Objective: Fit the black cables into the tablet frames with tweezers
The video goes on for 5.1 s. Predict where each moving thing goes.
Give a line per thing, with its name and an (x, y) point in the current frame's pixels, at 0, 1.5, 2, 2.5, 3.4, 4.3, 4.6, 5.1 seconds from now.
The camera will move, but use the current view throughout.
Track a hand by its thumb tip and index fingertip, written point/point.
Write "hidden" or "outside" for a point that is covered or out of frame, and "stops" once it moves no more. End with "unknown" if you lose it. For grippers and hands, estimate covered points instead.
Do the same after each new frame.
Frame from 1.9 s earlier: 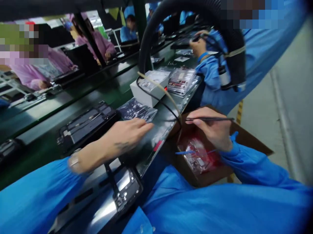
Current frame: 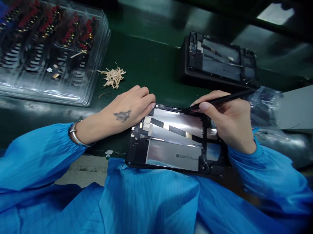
black tweezers: (220, 100) hidden hidden (224, 82) (233, 77) (217, 85) (219, 92) (255, 80)
black tablet frame: (176, 140) (182, 144) stops
thin black flex cable: hidden hidden (77, 59) (157, 47) (216, 65) (191, 92) (194, 79) (211, 77)
left hand: (154, 105)/(148, 107) (77, 36)/(84, 42) (70, 67)/(69, 66) (146, 50)/(146, 40) (203, 66)/(193, 71) (100, 63)/(110, 68) (217, 77)/(202, 83) (208, 108)/(190, 98)

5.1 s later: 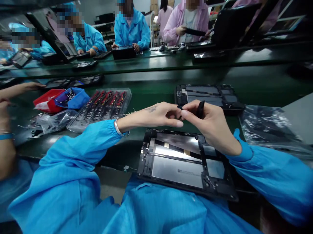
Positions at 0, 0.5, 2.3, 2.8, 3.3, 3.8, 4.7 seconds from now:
black tweezers: (201, 109) (209, 109) (204, 115) (193, 116) (206, 135) (211, 139) (209, 139)
thin black flex cable: (180, 110) (182, 113) (167, 133) (174, 117) (177, 133) (186, 138) (189, 139)
left hand: (185, 128)/(177, 123) (183, 104)/(181, 105) (160, 143)/(153, 138) (177, 115)/(170, 121) (163, 129)/(163, 130) (169, 138)/(172, 136) (171, 140)/(175, 140)
right hand: (180, 112)/(181, 114) (186, 109)/(188, 116) (182, 117)/(185, 122) (175, 119)/(175, 120) (190, 135)/(192, 138) (199, 141)/(201, 144) (198, 140)/(198, 143)

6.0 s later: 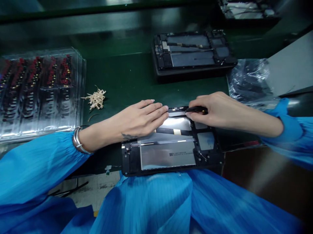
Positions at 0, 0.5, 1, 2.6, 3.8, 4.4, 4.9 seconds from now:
black tweezers: (197, 110) (215, 96) (205, 161) (264, 101) hidden (263, 118) (257, 119)
black tablet frame: (171, 142) (171, 142) (168, 138) (205, 103) (204, 102) (205, 102) (197, 107)
thin black flex cable: (177, 112) (188, 110) hidden hidden hidden hidden hidden
left hand: (158, 124)/(168, 116) (174, 118)/(181, 113) (174, 105)/(172, 109) (168, 74)/(150, 99) (161, 101)/(159, 97) (160, 103)/(158, 99) (159, 105)/(157, 100)
right hand: (186, 114)/(193, 118) (201, 105)/(197, 101) (186, 168)/(168, 145) (230, 93)/(238, 89) unknown

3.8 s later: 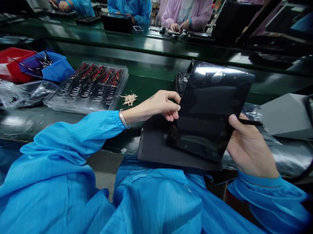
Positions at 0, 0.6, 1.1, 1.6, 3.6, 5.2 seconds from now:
black tweezers: hidden (249, 131) (245, 132) (260, 122) outside (287, 143)
black tablet frame: (210, 112) (209, 114) (201, 117) (173, 112) (150, 60) (178, 67)

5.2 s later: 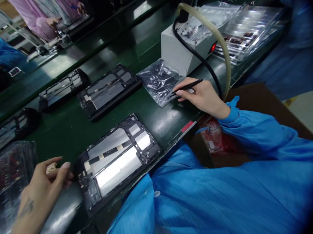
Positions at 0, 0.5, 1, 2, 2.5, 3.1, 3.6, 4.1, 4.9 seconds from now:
black tweezers: (187, 86) (184, 89) (251, 88) outside (99, 122) (105, 122) (103, 122) stops
black tablet frame: (116, 159) (116, 159) (116, 159) (122, 160) (118, 162) (112, 165) (105, 169) (105, 169) (95, 175)
right hand: (174, 93)/(173, 91) (172, 95)/(171, 95) (259, 81)/(233, 86) outside (93, 130)/(98, 131) (99, 131)/(107, 130) (98, 133)/(105, 131) stops

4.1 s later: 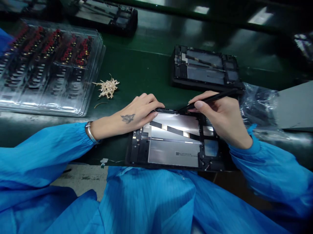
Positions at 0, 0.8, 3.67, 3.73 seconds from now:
black tablet frame: (176, 138) (176, 139) (176, 177) (176, 177)
left hand: (158, 114)/(163, 108) (158, 114)/(164, 109) (66, 32)/(79, 41) (114, 57)/(123, 66)

